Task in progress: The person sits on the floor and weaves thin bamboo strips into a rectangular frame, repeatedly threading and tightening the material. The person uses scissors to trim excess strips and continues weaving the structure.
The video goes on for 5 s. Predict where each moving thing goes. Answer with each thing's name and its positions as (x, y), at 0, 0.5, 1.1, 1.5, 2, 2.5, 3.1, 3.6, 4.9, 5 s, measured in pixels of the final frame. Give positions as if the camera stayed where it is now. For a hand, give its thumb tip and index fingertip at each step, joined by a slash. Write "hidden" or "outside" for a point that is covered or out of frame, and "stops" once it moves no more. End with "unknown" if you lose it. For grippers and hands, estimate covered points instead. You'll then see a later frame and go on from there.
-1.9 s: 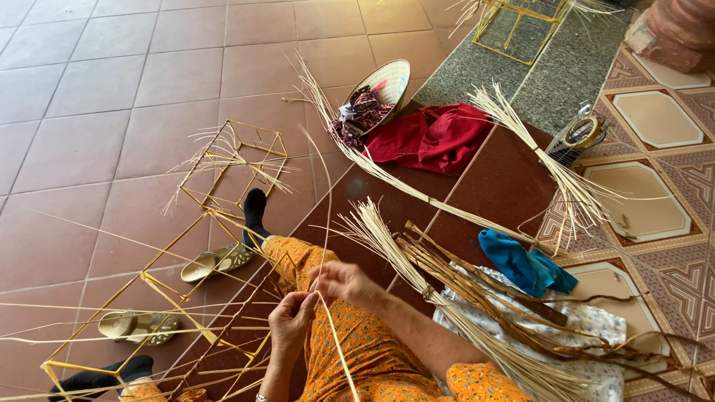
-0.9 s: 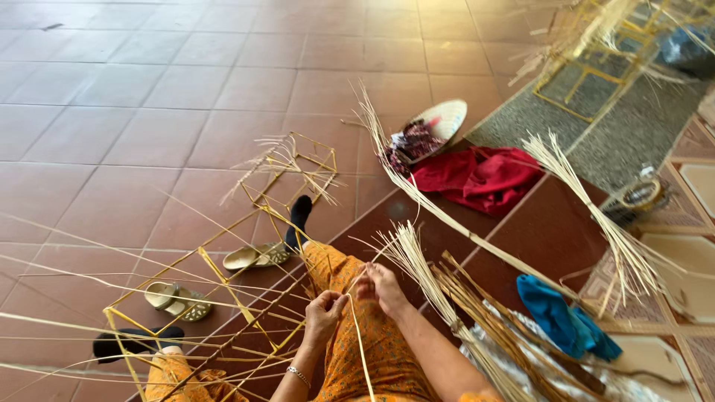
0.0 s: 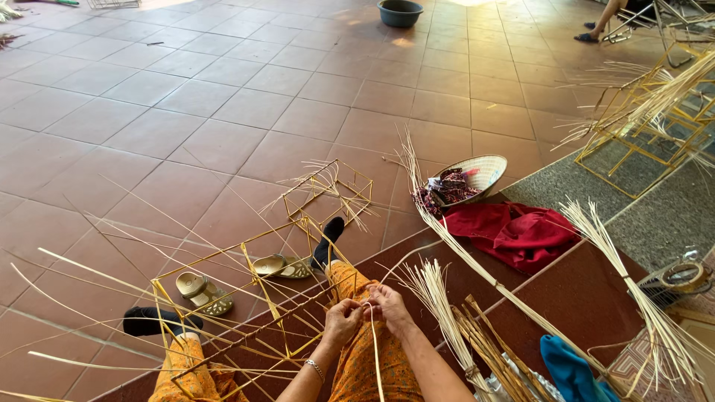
long pale bamboo strip: (372, 313) (446, 303) (460, 226) (464, 258) (470, 238) (491, 230) (524, 319) (511, 290) stops
left hand: (363, 305)/(364, 308) (360, 295)/(359, 294) outside outside (373, 380)/(373, 355) (391, 396)/(385, 376) (350, 320)/(355, 316) (313, 247)/(309, 246) (322, 246)/(323, 252) (323, 247)/(326, 254)
right hand: (370, 286)/(367, 288) (364, 293)/(360, 295) outside (385, 395)/(376, 393) (404, 274)/(399, 282) (457, 262)/(454, 268) (549, 367)/(568, 359) (372, 317)/(370, 305) (353, 307)/(352, 306) (356, 306)/(355, 309)

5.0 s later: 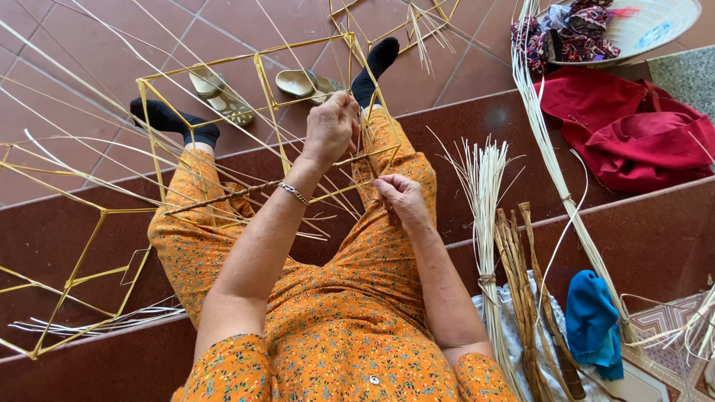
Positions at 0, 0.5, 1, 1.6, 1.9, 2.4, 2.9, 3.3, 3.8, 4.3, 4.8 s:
left hand: (357, 101)/(358, 112) (368, 141)/(363, 145) (368, 157)/(369, 148) (370, 160)/(373, 154) (367, 158)/(367, 156) (369, 155)/(368, 147) (374, 169)/(377, 143) (374, 163)/(376, 156) (371, 168)/(373, 163) (379, 166)/(381, 145) (373, 168)/(380, 166)
right hand: (378, 182)/(376, 184) (398, 158)/(393, 166) (413, 91)/(380, 97) (372, 177)/(373, 170) (372, 176)/(371, 175) (368, 178)/(370, 182) (395, 162)/(401, 163) (379, 133)/(387, 133) (385, 178)/(391, 177) (385, 135)/(396, 133) (389, 162)/(392, 163)

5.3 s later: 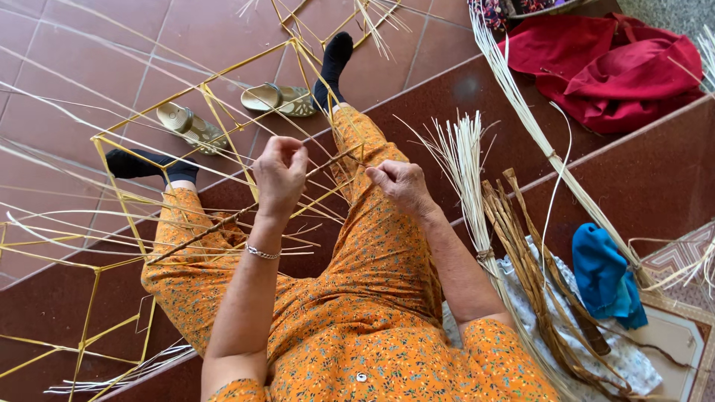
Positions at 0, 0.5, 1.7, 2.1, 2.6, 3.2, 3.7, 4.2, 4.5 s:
long pale bamboo strip: (556, 182) (556, 182) (467, 191) (484, 181) (440, 177) (341, 132) (301, 141) (399, 216) (412, 177)
left hand: (301, 147)/(301, 145) (333, 159)/(336, 158) (360, 179)/(366, 174) (373, 189)/(378, 185) (439, 194)/(441, 199) (270, 68)/(276, 85) (216, 63)/(218, 61) (285, 133)/(294, 133) (431, 209)/(433, 201)
right hand: (371, 174)/(379, 185) (442, 185)/(449, 182) (456, 192)/(459, 192) (470, 188)/(483, 179) (432, 222)/(445, 208) (444, 242)/(467, 220) (441, 223)/(443, 216) (464, 213)/(465, 212) (445, 221)/(447, 217)

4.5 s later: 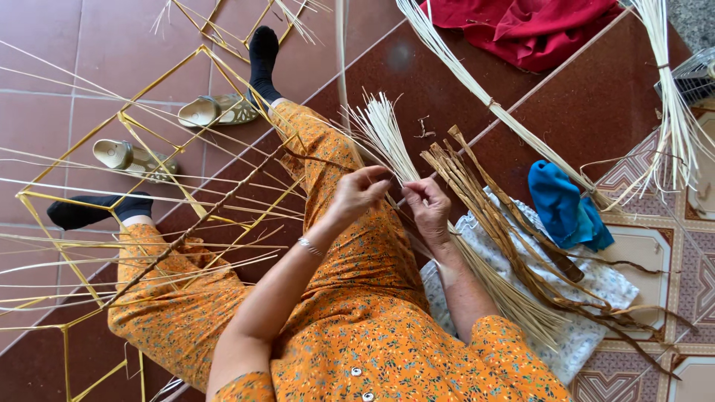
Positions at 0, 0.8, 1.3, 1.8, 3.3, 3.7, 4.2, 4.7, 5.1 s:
long pale bamboo strip: (363, 154) (350, 199) (387, 205) (384, 198) (501, 175) stops
large yellow rectangular frame with bamboo strips: (165, 173) (165, 173) (165, 173) (165, 173) (160, 157) (156, 151) (159, 155) stops
left hand: (386, 181)/(387, 173) (282, 135)/(291, 136) (302, 144)/(296, 121) (364, 153)/(353, 134) (276, 120)/(271, 121) (272, 120)/(271, 124) (289, 135)/(280, 131) (284, 130)/(283, 125) (286, 133)/(284, 132)
right hand: (404, 189)/(405, 186) (362, 199)/(355, 191) (395, 189)/(392, 191) (398, 207)/(395, 206) (300, 156)/(300, 137) (306, 147)/(308, 146) (283, 89)/(279, 109) (298, 116)/(303, 134) (292, 148)/(293, 145)

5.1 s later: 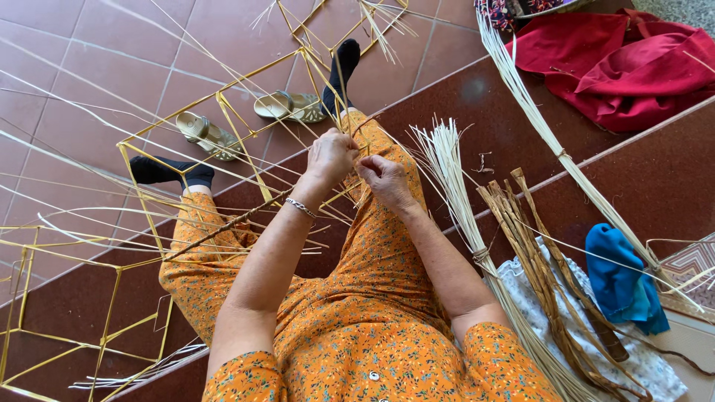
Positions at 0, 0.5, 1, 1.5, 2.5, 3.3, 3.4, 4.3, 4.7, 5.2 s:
right hand: (358, 168)/(359, 165) (354, 173)/(363, 161) (365, 165)/(367, 166) (372, 153)/(376, 155) (370, 167)/(372, 160) (350, 123)/(349, 108) (362, 117)/(363, 100) (362, 128)/(359, 119) (368, 127)/(365, 119) (361, 141)/(357, 136)

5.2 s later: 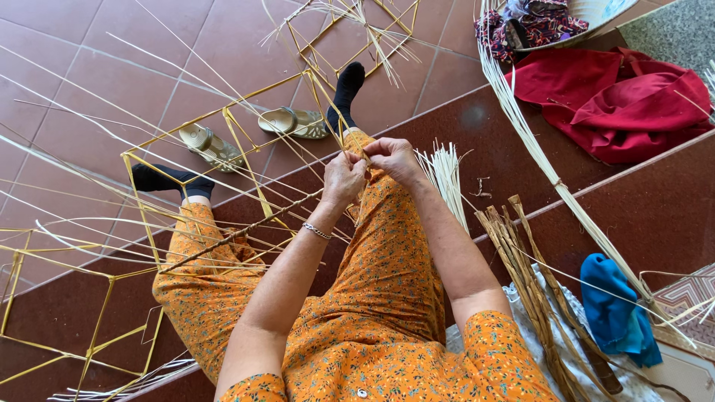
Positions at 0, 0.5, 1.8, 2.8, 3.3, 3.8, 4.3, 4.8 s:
left hand: (364, 161)/(361, 167) (363, 162)/(360, 166) (362, 164)/(359, 168) (360, 162)/(351, 151) (362, 159)/(353, 149) (364, 157)/(350, 152) (360, 157)/(353, 147) (366, 157)/(364, 156)
right hand: (368, 158)/(364, 153) (367, 155)/(365, 143) (367, 156)/(367, 150) (368, 158)/(367, 151) (368, 158)/(368, 155) (373, 157)/(374, 158) (401, 152)/(399, 154) (368, 148)/(363, 141)

